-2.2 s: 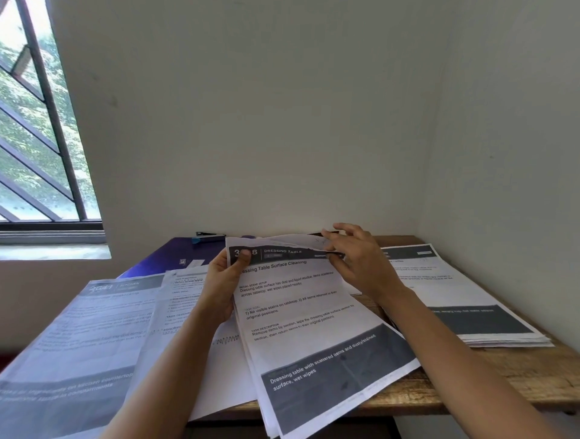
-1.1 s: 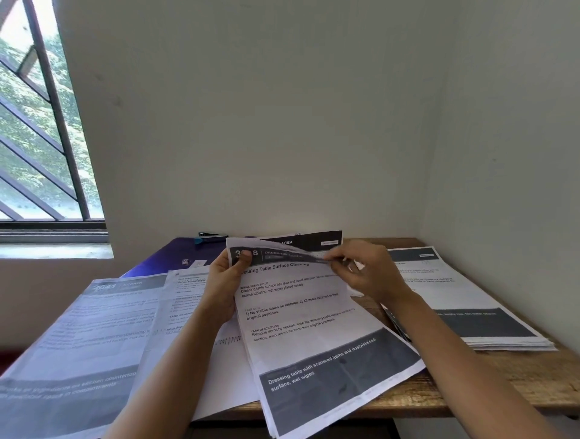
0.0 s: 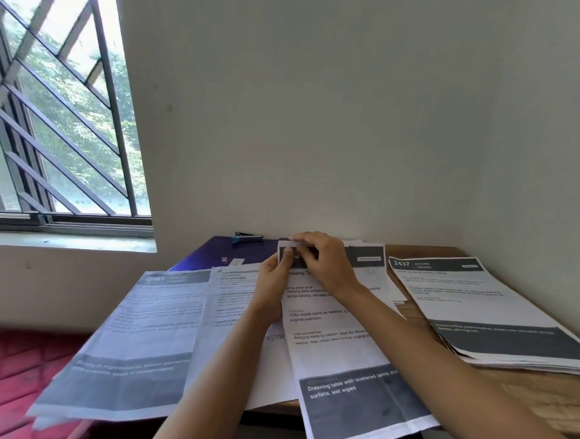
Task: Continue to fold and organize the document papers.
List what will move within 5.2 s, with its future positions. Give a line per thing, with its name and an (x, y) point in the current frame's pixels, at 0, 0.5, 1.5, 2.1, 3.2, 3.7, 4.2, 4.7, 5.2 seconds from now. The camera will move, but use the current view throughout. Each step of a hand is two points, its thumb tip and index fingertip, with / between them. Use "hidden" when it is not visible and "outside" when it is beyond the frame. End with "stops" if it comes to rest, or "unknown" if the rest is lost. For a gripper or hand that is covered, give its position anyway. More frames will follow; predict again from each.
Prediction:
paper stack with dark bands numbered 3638: (343, 326) (343, 323) (341, 324) (348, 326) (346, 295) (366, 224) (365, 232) (367, 227) (326, 227)
left hand: (292, 248)/(306, 256) (292, 246)/(310, 256) (293, 244)/(314, 254) (303, 252)/(314, 266) (278, 220)/(291, 227) (304, 148)/(321, 156) (327, 215)/(332, 223) (335, 229)/(337, 232) (301, 234)/(302, 235)
right hand: (300, 245)/(291, 236) (297, 243)/(291, 237) (294, 237)/(292, 239) (295, 237)/(293, 243) (396, 268)/(390, 261) (417, 219)/(413, 209) (410, 241)/(402, 230) (416, 238)/(405, 231) (398, 271)/(387, 271)

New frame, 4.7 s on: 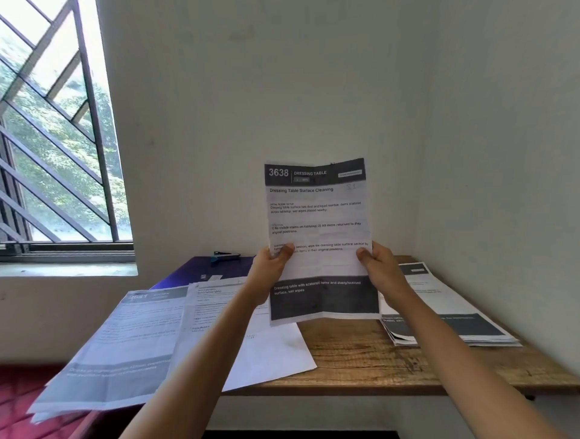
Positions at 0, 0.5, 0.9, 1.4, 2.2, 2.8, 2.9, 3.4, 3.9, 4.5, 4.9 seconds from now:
paper stack with dark bands numbered 3638: (320, 239) (287, 241) (258, 234) (263, 239) (268, 226) (272, 229) (270, 229) (273, 228) (272, 235) (294, 264) (301, 274)
left hand: (294, 242)/(296, 245) (267, 248)/(268, 249) (242, 250)/(242, 252) (247, 252)/(248, 252) (257, 242)/(258, 241) (260, 245)/(260, 246) (258, 245)/(258, 245) (261, 240)/(259, 241) (255, 245)/(255, 246) (267, 269)/(269, 272) (274, 273)/(277, 274)
right hand: (358, 246)/(349, 241) (347, 274)/(338, 275) (357, 281)/(348, 279) (339, 269)/(339, 270) (289, 283)/(290, 284) (278, 311)/(282, 294) (279, 313)/(282, 295) (283, 308)/(285, 295) (329, 265)/(327, 262) (342, 249)/(335, 248) (355, 218)/(353, 217)

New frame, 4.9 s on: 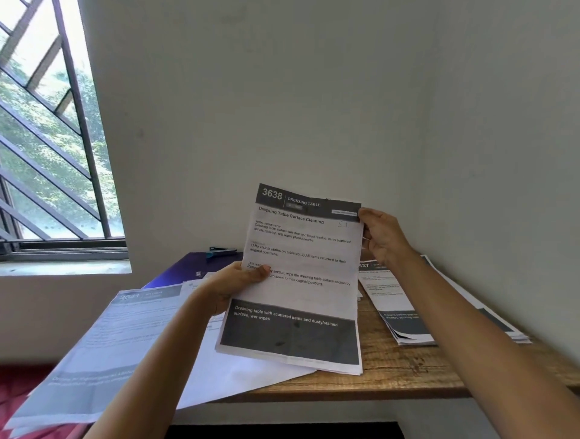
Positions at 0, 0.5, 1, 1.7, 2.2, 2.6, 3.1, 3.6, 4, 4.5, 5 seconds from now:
paper stack with dark bands numbered 3638: (299, 272) (305, 263) (313, 240) (311, 240) (309, 242) (309, 241) (311, 242) (320, 257) (316, 269) (320, 306) (323, 321)
left hand: (270, 271)/(274, 272) (270, 247)/(275, 252) (280, 230)/(278, 236) (285, 244)/(283, 247) (284, 251)/(285, 252) (287, 260)/(286, 258) (285, 255)/(285, 257) (292, 267)/(291, 266) (294, 285)/(293, 285) (266, 290)/(275, 290) (263, 308)/(262, 312)
right hand: (356, 211)/(353, 210) (365, 204)/(363, 200) (374, 172)/(369, 173) (368, 172)/(356, 176) (350, 236)/(339, 240) (349, 244)/(338, 243) (352, 228)/(341, 231) (372, 188)/(364, 190) (361, 242)/(352, 245) (364, 287)/(358, 286) (358, 298)/(356, 300)

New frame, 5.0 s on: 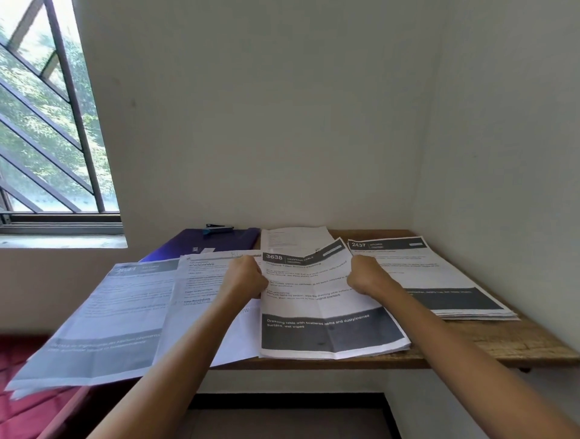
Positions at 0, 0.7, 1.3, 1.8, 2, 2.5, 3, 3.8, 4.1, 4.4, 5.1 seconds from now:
white paper stack with QR code: (296, 243) (295, 232) (298, 232) (299, 222) (299, 204) (305, 148) (305, 198) (302, 285) (302, 286) (302, 287) (298, 282)
left hand: (260, 282)/(259, 286) (261, 236)/(262, 236) (275, 226)/(265, 224) (269, 221)/(273, 220) (269, 197)/(277, 189) (265, 135)/(275, 122) (254, 151)/(258, 150) (257, 238)/(263, 235) (253, 233)/(261, 229) (252, 234)/(260, 227) (247, 235)/(256, 229)
right hand: (355, 275)/(353, 277) (333, 238)/(331, 236) (323, 235)/(328, 230) (329, 232)/(333, 226) (335, 209)/(327, 203) (350, 150)/(346, 136) (341, 183)/(338, 180) (333, 245)/(331, 241) (333, 249)/(332, 244) (333, 241)/(336, 235) (320, 266)/(323, 257)

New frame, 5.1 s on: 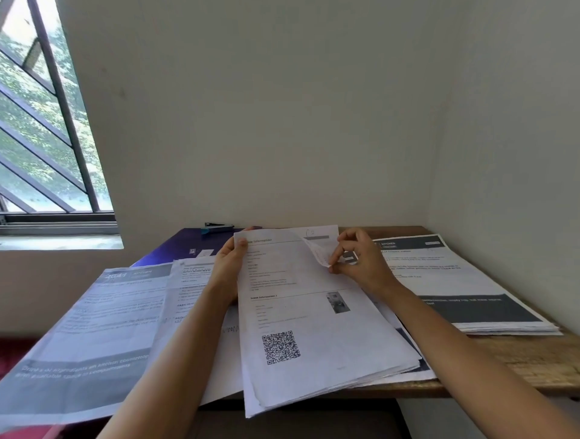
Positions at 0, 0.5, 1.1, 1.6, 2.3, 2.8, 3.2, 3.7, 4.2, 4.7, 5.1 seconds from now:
left hand: (246, 237)/(256, 230) (250, 238)/(255, 230) (259, 238)/(261, 234) (244, 227)/(263, 238) (253, 226)/(269, 235) (256, 227)/(270, 235) (255, 225)/(271, 235) (254, 225)/(271, 237) (248, 224)/(266, 232) (250, 222)/(268, 234) (254, 222)/(268, 235)
right hand: (328, 272)/(331, 261) (341, 223)/(340, 210) (262, 229)/(248, 227) (254, 224)/(254, 225) (251, 220)/(250, 216) (251, 221)/(249, 214) (251, 222)/(249, 217) (252, 218)/(251, 219) (243, 218)/(240, 217) (248, 219)/(245, 215) (252, 218)/(250, 220)

